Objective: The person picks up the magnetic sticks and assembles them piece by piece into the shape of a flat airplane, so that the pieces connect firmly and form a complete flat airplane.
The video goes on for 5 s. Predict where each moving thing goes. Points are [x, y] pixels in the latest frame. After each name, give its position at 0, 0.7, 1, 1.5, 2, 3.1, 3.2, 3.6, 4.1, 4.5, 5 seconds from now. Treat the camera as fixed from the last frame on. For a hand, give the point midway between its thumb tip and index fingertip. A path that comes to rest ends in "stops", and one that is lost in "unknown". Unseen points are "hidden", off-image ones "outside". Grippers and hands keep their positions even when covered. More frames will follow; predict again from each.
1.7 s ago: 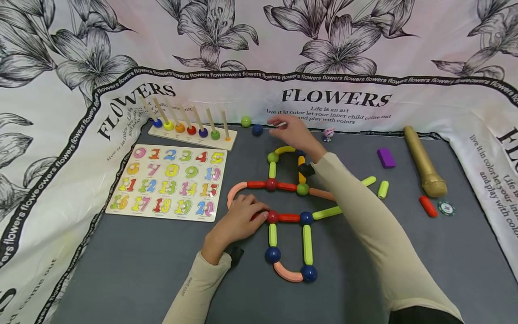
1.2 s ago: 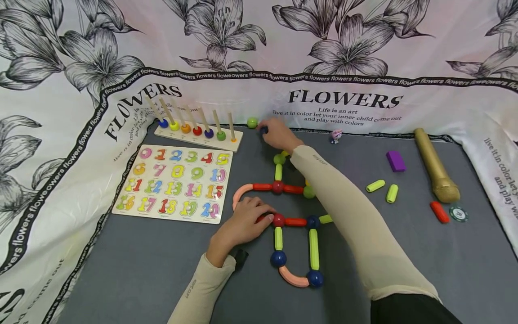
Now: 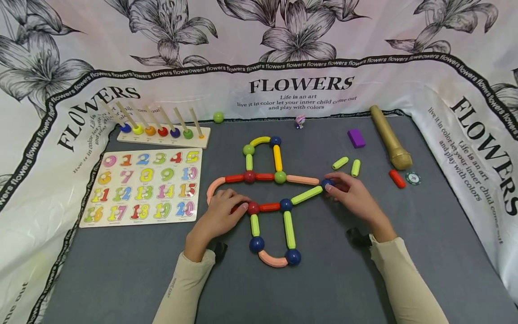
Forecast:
green magnetic ball: [219, 117] [219, 117] [219, 117] [219, 117] [219, 117] [219, 117] [219, 117] [217, 119] [247, 122] [273, 125] [305, 128]
left hand: [253, 204] [253, 203] [245, 196] [216, 189] [223, 196] [226, 199] stops
right hand: [328, 182] [325, 181] [329, 178] [328, 179] [327, 180] [255, 131] [245, 129] [220, 120] [225, 129] [232, 129] [304, 129]

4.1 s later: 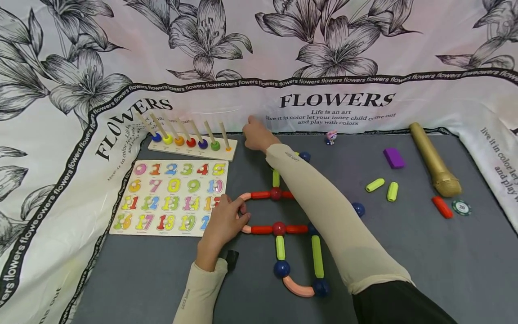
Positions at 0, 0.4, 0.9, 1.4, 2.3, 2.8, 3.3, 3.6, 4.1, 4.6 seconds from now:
green magnetic ball: [276, 136] [303, 139] [338, 144] [363, 171] [368, 171] stops
short lime green magnetic stick: [375, 184] [375, 184] hidden hidden [381, 177] [362, 191] stops
short lime green magnetic stick: [393, 192] [393, 192] hidden hidden hidden hidden [395, 193] [395, 188] [388, 199] [379, 211]
right hand: [251, 140] [259, 141] [336, 145] [363, 171] [383, 180] [366, 193] [398, 186] [398, 191] [393, 199] [387, 212]

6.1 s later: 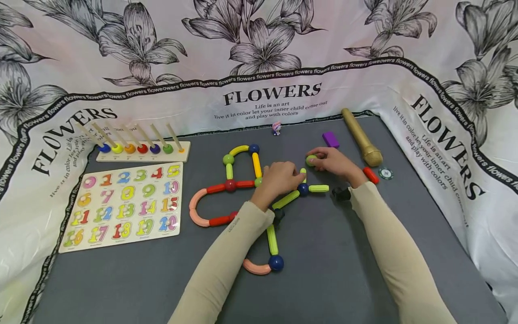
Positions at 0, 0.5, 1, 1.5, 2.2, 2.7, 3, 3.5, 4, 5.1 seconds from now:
short red magnetic stick: [371, 176] [371, 176] [371, 176] [370, 174] [369, 173] [367, 172] [366, 172] [340, 175] [326, 174] [326, 179]
left hand: [303, 180] [308, 178] [309, 177] [311, 180] [321, 192] stops
right hand: [311, 157] [312, 158] [317, 157] [359, 167] [371, 175] [368, 174] [368, 173] [342, 179] [329, 177] [332, 178]

